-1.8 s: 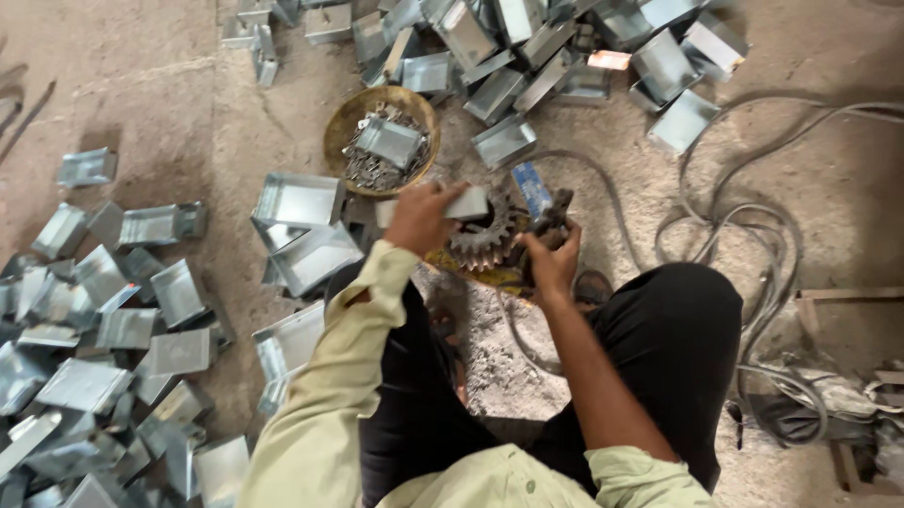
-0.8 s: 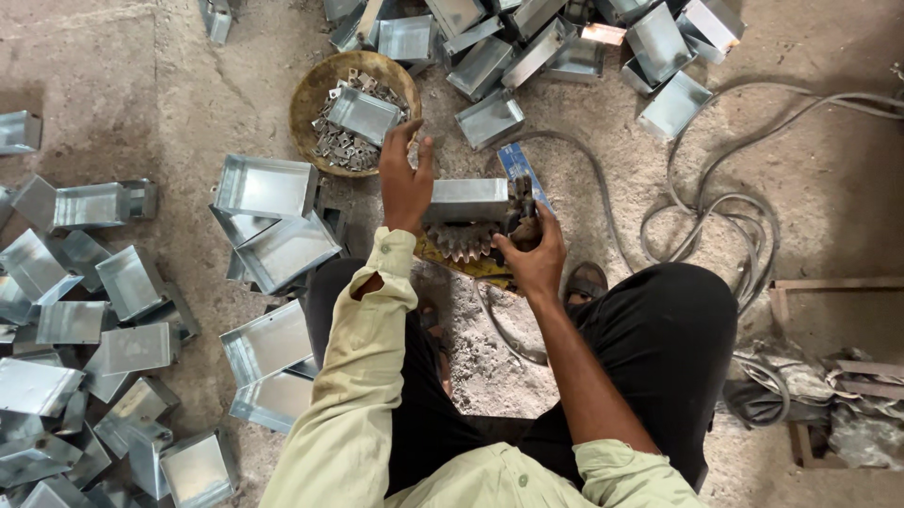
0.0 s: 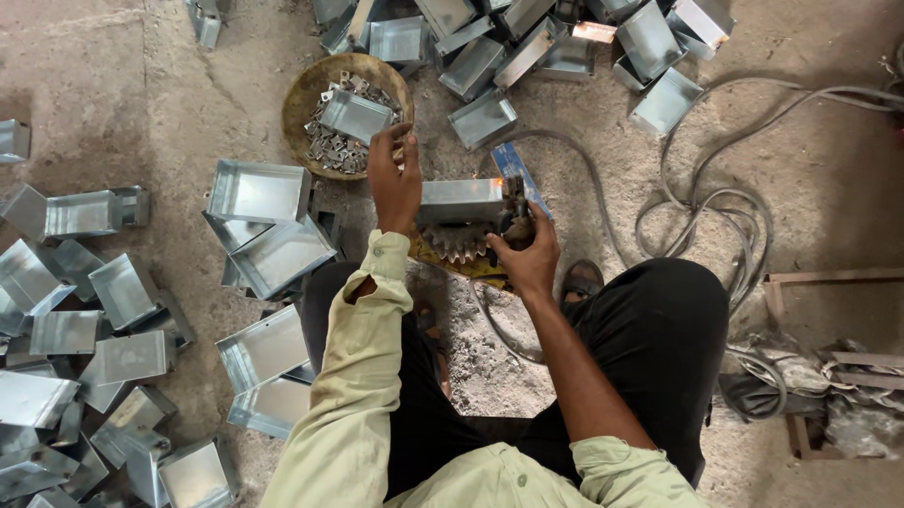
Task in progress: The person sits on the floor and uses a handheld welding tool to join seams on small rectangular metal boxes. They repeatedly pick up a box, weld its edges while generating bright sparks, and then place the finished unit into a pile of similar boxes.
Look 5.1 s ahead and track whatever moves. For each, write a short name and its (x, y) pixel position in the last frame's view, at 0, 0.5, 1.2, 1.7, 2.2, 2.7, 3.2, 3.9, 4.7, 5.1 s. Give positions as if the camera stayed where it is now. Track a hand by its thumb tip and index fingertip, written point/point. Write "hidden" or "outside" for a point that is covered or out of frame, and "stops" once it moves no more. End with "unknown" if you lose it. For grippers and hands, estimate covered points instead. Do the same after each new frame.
welding electrode holder: (516, 214) (515, 219) (544, 207) (514, 219) (508, 223) (508, 221) (508, 218) (510, 222) (519, 216) (524, 216)
rectangular sheet metal box: (459, 200) (459, 200) (461, 150) (440, 194) (444, 192) (445, 192) (447, 193) (447, 193) (445, 193) (455, 178)
left hand: (411, 138)/(409, 127) (411, 139)/(409, 126) (463, 182)/(443, 164) (441, 191)/(420, 183) (446, 191)/(435, 192) (437, 186)/(424, 183) (412, 184)/(403, 184) (415, 186)/(406, 185) (427, 188)/(436, 191) (463, 199)/(455, 187)
right hand: (491, 236)/(528, 202) (489, 238)/(527, 204) (519, 228)/(551, 206) (485, 245)/(530, 209) (486, 248)/(523, 209) (487, 245)/(522, 208) (485, 245)/(521, 207) (485, 247)/(520, 207) (494, 241)/(534, 204) (498, 241)/(539, 207)

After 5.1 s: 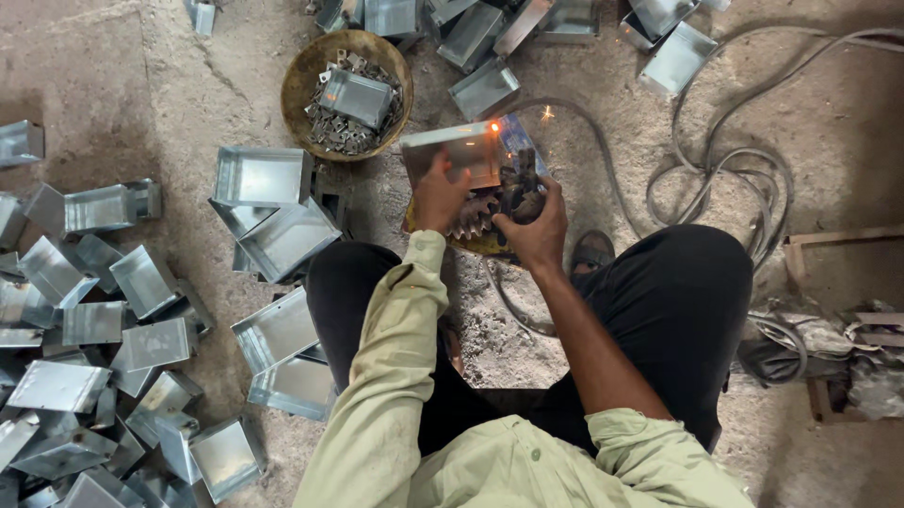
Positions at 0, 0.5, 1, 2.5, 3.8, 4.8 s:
rectangular sheet metal box: (452, 154) (463, 175) (464, 180) (456, 188) (456, 188) (441, 163)
left hand: (461, 176)/(453, 164) (449, 168)/(463, 155) (452, 173)/(465, 159) (421, 153)/(422, 142) (406, 134)/(380, 92) (440, 165)/(440, 164)

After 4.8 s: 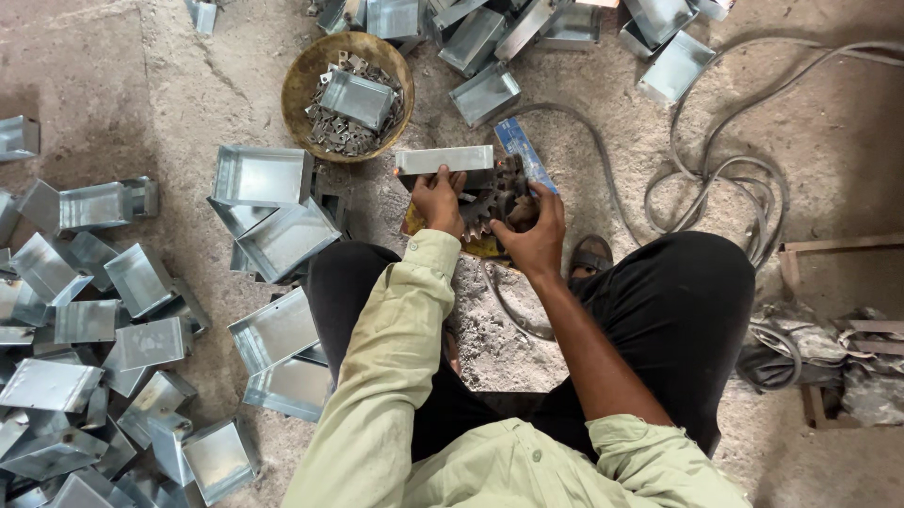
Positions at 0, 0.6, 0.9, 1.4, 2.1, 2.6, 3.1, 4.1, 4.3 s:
welding electrode holder: (517, 198) (514, 193) (515, 196) (512, 197) (514, 188) (527, 187) (544, 178) (554, 205) (553, 203)
rectangular sheet metal box: (445, 165) (444, 164) (448, 164) (448, 166) (441, 160) (447, 166) (421, 171) outside outside
rectangular sheet metal box: (261, 175) (261, 175) (261, 175) (261, 175) (261, 175) (261, 175) (261, 175) (277, 189) (288, 161)
left hand: (444, 167)/(444, 166) (447, 167)/(452, 171) (446, 166)/(452, 171) (445, 167)/(446, 169) (438, 163)/(449, 163) (444, 161)/(446, 161) (413, 157)/(414, 156) (277, 214)/(285, 206) (287, 170)/(277, 157)
right hand: (495, 222)/(531, 184) (491, 221)/(522, 178) (493, 218)/(525, 180) (490, 221)/(523, 178) (492, 214)/(521, 177) (501, 209)/(538, 172) (518, 193)/(558, 164) (554, 202)/(563, 192) (550, 204)/(555, 197)

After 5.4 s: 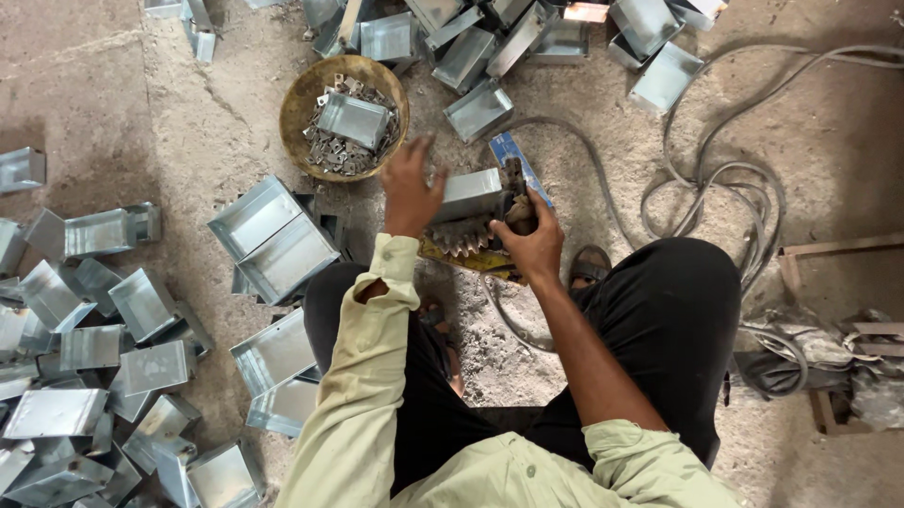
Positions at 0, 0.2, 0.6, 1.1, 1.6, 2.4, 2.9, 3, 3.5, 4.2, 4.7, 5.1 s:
rectangular sheet metal box: (463, 196) (463, 196) (463, 196) (463, 196) (463, 196) (463, 196) (465, 173) (436, 143) (441, 184) stops
left hand: (448, 167)/(430, 136) (405, 148)/(397, 133) (401, 149)/(394, 136) (404, 149)/(399, 137) (405, 148)/(401, 138) (401, 143)/(394, 132) (461, 191)/(444, 168) (445, 168)/(429, 158) (439, 183)/(438, 183) stops

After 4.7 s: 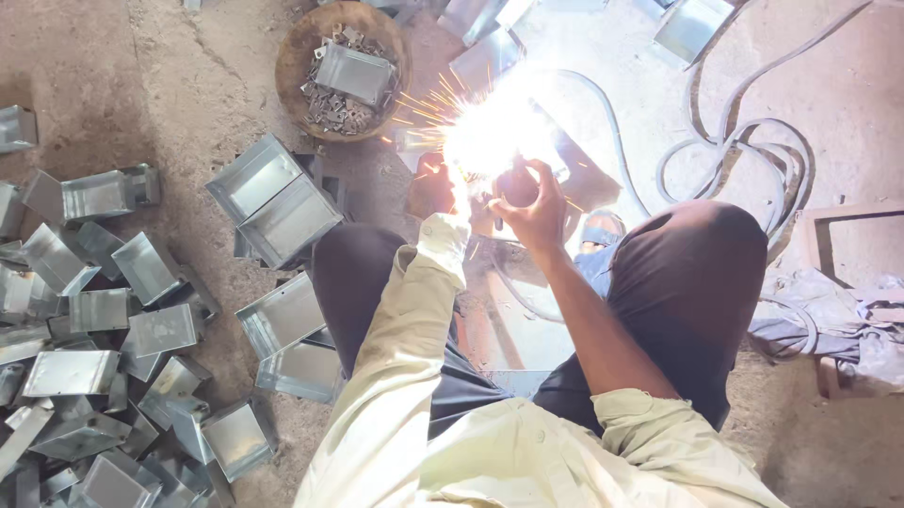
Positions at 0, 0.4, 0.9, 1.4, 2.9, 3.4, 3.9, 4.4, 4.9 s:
welding electrode holder: (518, 181) (525, 172) (529, 168) (524, 171) (517, 166) (546, 157) (636, 166) (717, 156) (714, 145)
rectangular sheet metal box: (441, 147) (445, 153) (440, 156) (450, 166) (458, 159) stops
left hand: (444, 149)/(446, 155) (443, 151)/(443, 153) (464, 180)/(461, 171) (459, 155)/(465, 138) (401, 124)/(409, 109) (396, 118)/(398, 101) (488, 155)/(495, 141) (526, 183)/(525, 180) (524, 180)/(520, 175)
right hand: (495, 200)/(525, 163) (500, 197)/(534, 162) (503, 194)/(542, 158) (502, 195)/(537, 163) (505, 190)/(513, 166) (549, 162)/(555, 157) (658, 153)/(631, 153) (737, 160)/(724, 142) (731, 155)/(713, 134)

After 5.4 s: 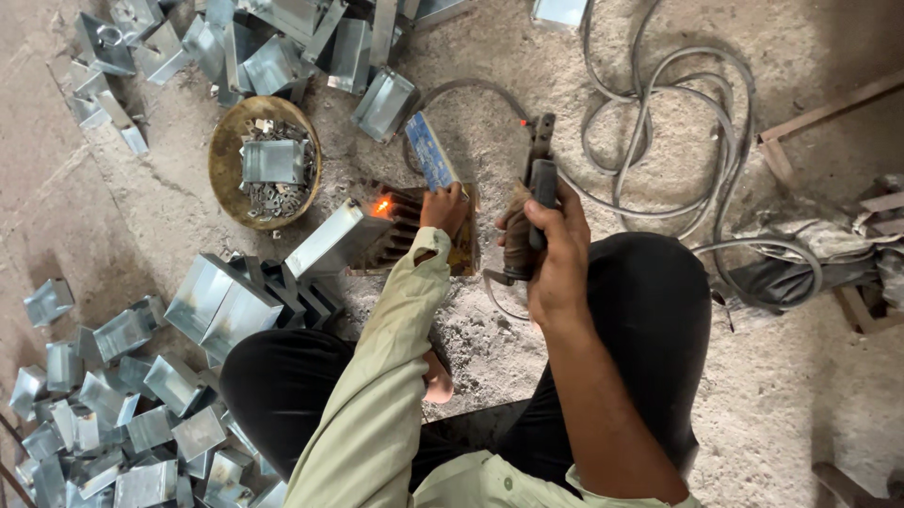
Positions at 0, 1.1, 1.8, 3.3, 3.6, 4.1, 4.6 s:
welding electrode holder: (533, 195) (564, 213) (444, 215) (461, 194) (453, 195) (443, 225) (564, 281)
thin welding rod: hidden hidden (442, 284) (315, 229) (310, 232) (297, 220) (331, 245)
left hand: (457, 205)/(455, 203) (425, 355)/(425, 350) (436, 271)/(441, 242) (313, 236)/(306, 227) (308, 238)/(303, 229) (287, 229)/(275, 222) (238, 229)/(199, 219)
right hand: (533, 206)/(534, 175) (581, 234)/(548, 189) (449, 238)/(462, 194) (460, 235)/(459, 192) (456, 238)/(455, 197) (436, 270)/(443, 218) (511, 309)/(574, 260)

